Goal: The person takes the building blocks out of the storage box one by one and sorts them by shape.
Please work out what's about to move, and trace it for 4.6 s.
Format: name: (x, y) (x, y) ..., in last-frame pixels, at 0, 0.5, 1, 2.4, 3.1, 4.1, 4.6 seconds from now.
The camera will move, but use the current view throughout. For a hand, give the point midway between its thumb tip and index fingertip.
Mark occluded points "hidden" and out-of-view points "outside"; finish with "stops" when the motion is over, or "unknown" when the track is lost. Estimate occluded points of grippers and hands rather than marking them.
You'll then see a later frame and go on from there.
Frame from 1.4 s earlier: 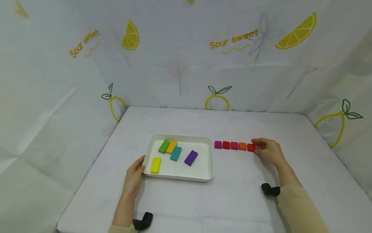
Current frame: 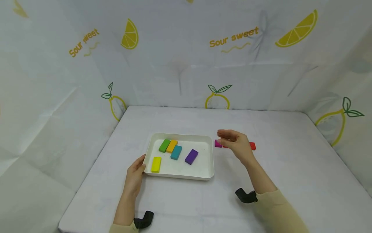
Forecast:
purple rectangular block: (191, 157) (191, 157) (191, 157) (191, 156) (191, 157) (214, 142) (222, 148)
right hand: (222, 136) (198, 147) (195, 152) (196, 156) (195, 157) (218, 142) (226, 148)

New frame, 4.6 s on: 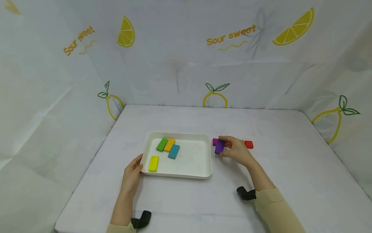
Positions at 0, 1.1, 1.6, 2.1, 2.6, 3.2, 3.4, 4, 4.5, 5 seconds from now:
purple rectangular block: (220, 147) (216, 154) stops
right hand: (224, 147) (220, 154) (220, 154) (220, 154) (218, 147) (200, 143) (194, 146) (180, 150) stops

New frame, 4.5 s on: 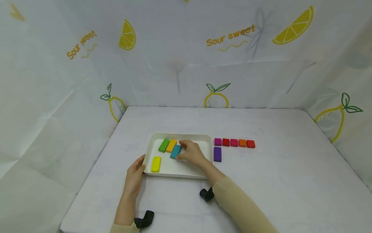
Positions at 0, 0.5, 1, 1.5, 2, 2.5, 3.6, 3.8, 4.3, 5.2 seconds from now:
teal rectangular block: (176, 151) (176, 152) (176, 152) (178, 151) (185, 147) (203, 139) (227, 151) (228, 152) (226, 155) (226, 155)
right hand: (181, 150) (180, 151) (180, 151) (182, 151) (190, 146) (209, 139) (234, 151) (233, 153) stops

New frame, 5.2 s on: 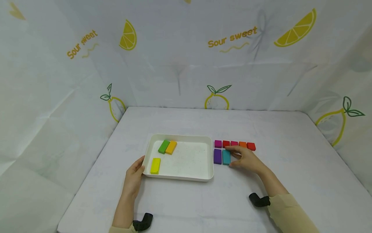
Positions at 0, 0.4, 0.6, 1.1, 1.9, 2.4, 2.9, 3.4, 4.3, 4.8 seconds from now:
right hand: (232, 157) (232, 157) (232, 158) (232, 157) (203, 152) (174, 157) (162, 162) stops

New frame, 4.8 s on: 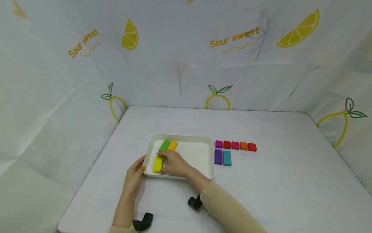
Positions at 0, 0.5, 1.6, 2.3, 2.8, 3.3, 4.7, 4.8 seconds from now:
yellow rectangular block: (158, 164) (172, 154) (214, 144) (235, 152) (237, 158) stops
right hand: (162, 164) (176, 154) (220, 143) (240, 151) (242, 157) (241, 158) (236, 151) (232, 149)

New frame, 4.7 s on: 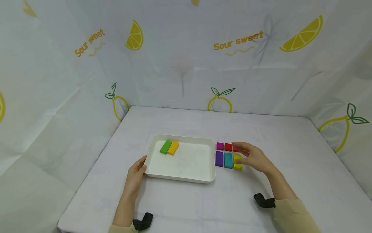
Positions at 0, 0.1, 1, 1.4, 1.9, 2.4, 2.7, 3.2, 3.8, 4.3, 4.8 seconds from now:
orange rectangular block: (173, 148) (173, 148) (173, 148) (173, 148) (173, 148) (173, 148) (173, 148) (173, 148) (177, 145) (191, 142) (212, 140)
right hand: (237, 153) (233, 151) (190, 146) (183, 147) (180, 147) (178, 147) (178, 147) (179, 148) (183, 145) (198, 142) (219, 140)

